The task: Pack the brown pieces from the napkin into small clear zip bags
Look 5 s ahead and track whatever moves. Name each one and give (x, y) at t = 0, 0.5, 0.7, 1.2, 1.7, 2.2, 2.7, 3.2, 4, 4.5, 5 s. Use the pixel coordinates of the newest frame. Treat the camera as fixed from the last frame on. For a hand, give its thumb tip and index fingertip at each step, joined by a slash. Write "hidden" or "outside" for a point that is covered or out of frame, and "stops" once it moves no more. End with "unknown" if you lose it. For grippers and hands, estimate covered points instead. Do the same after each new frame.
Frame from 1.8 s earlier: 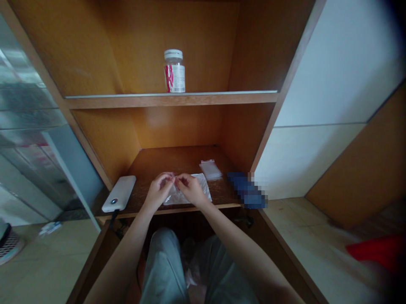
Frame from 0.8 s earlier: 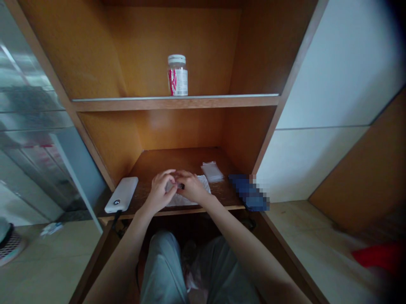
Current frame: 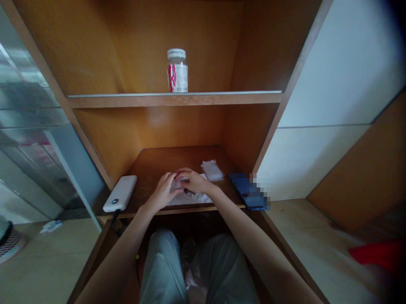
left hand: (182, 190)/(180, 176) (180, 190)/(176, 176) (179, 190)/(173, 176) (176, 188)/(171, 177) (177, 189)/(172, 178) (178, 188)/(172, 179) (178, 189)/(172, 178) (178, 189)/(172, 178) (177, 189)/(171, 179) (176, 187)/(169, 178) (173, 184)/(173, 183)
right hand: (180, 183)/(175, 182) (188, 184)/(189, 185) (186, 189)/(189, 187) (187, 186)/(187, 186) (178, 179)/(176, 180) (185, 187)/(186, 182) (182, 180)/(181, 176) (179, 181)/(177, 179) (190, 184)/(190, 186) (173, 181)/(173, 185) (177, 176)/(177, 176)

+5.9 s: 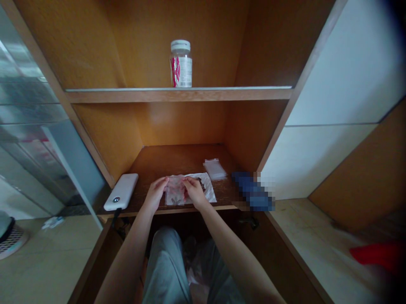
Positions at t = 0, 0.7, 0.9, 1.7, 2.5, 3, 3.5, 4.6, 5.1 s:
small clear zip bag: (176, 189) (176, 194) (177, 195) (177, 195) (177, 190) (167, 171) (170, 172) (162, 172) (162, 172)
small clear zip bag: hidden hidden hidden hidden hidden hidden hidden (212, 165) (219, 154)
left hand: (170, 180)/(174, 180) (174, 183)/(175, 183) (175, 184)/(176, 185) (176, 184)/(176, 186) (171, 180)/(172, 181) (162, 166)/(163, 168) (168, 175)/(169, 172) (162, 175)/(161, 170) (154, 172)/(153, 166)
right hand: (182, 180)/(183, 186) (181, 182)/(182, 187) (181, 183)/(181, 187) (179, 183)/(180, 186) (187, 178)/(185, 183) (184, 180)/(183, 180) (184, 180)/(182, 181) (207, 167)/(215, 163) (221, 157)/(220, 158)

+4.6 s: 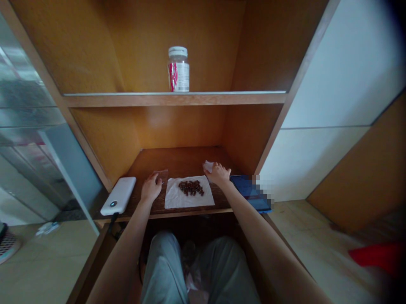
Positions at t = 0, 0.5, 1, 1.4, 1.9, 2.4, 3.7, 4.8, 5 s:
small clear zip bag: (210, 168) (218, 157) (184, 172) (177, 181) (176, 186) (177, 188) (179, 184) (176, 186) (176, 187)
left hand: (161, 178)/(160, 174) (152, 175)/(151, 169) (172, 173)/(170, 166) (168, 184)/(172, 183) (176, 178)/(177, 181) (174, 178)/(176, 181) (175, 183)/(175, 185) (181, 195)/(179, 176) (181, 196)/(178, 177)
right hand: (206, 170)/(214, 166) (219, 160)/(218, 161) (185, 178)/(184, 180) (183, 180)/(182, 179) (179, 188)/(173, 184) (179, 183)/(174, 186) (181, 182)/(181, 182) (181, 190)/(177, 180) (182, 190)/(177, 180)

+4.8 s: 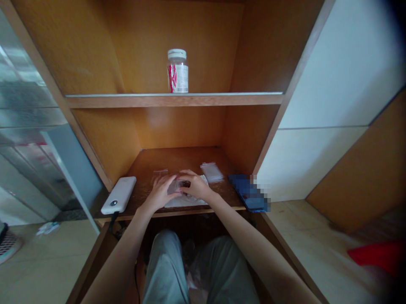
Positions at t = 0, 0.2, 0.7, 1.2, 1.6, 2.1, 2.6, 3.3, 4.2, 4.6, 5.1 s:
left hand: (180, 194)/(178, 176) (181, 195)/(178, 177) (180, 193)/(177, 180) (175, 189)/(173, 180) (176, 189)/(173, 180) (176, 190)/(173, 181) (176, 189)/(174, 181) (177, 189)/(173, 180) (176, 189)/(173, 180) (173, 187)/(169, 178) (173, 187)/(169, 179)
right hand: (180, 190)/(176, 180) (182, 190)/(176, 180) (183, 185)/(178, 181) (190, 182)/(189, 183) (189, 186)/(189, 185) (188, 186)/(189, 185) (191, 182)/(192, 182) (175, 181)/(176, 182) (181, 185)/(182, 184) (179, 181)/(179, 182) (179, 184)/(176, 185)

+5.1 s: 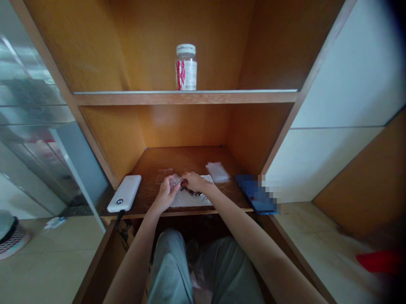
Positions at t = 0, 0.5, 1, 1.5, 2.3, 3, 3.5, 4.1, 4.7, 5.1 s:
right hand: (184, 183)/(181, 184) (178, 176)/(178, 178) (186, 180)/(185, 181) (187, 176)/(187, 178) (185, 180)/(183, 181) (183, 176)/(181, 176) (182, 175)/(181, 178) (182, 186)/(182, 188) (183, 183)/(182, 182) (183, 176)/(182, 176)

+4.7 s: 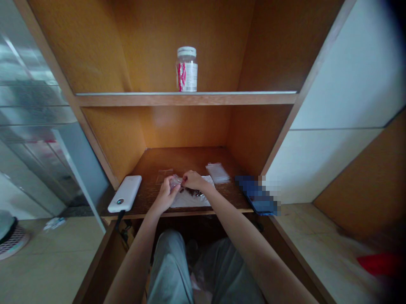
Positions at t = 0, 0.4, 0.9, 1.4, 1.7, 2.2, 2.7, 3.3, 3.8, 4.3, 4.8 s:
small clear zip bag: (175, 182) (175, 183) (176, 182) (178, 180) (184, 179) (186, 182) (187, 185) (186, 187) (187, 189) (187, 191) (187, 193)
left hand: (178, 187)/(175, 178) (178, 186)/(174, 178) (178, 186)/(175, 178) (176, 179)/(172, 174) (183, 171)/(184, 174) (182, 172)/(185, 174) (182, 175)/(183, 178) (183, 178)/(184, 179) (184, 179)/(185, 180) (186, 181)/(187, 181) (187, 183)/(188, 182)
right hand: (183, 183)/(183, 183) (183, 177)/(183, 177) (179, 175)/(179, 179) (186, 173)/(186, 177) (192, 169)/(191, 171) (194, 174)/(195, 176) (195, 175)/(194, 178) (193, 178)/(192, 179) (193, 179)/(192, 181) (192, 181)/(192, 182) (190, 183)/(190, 183)

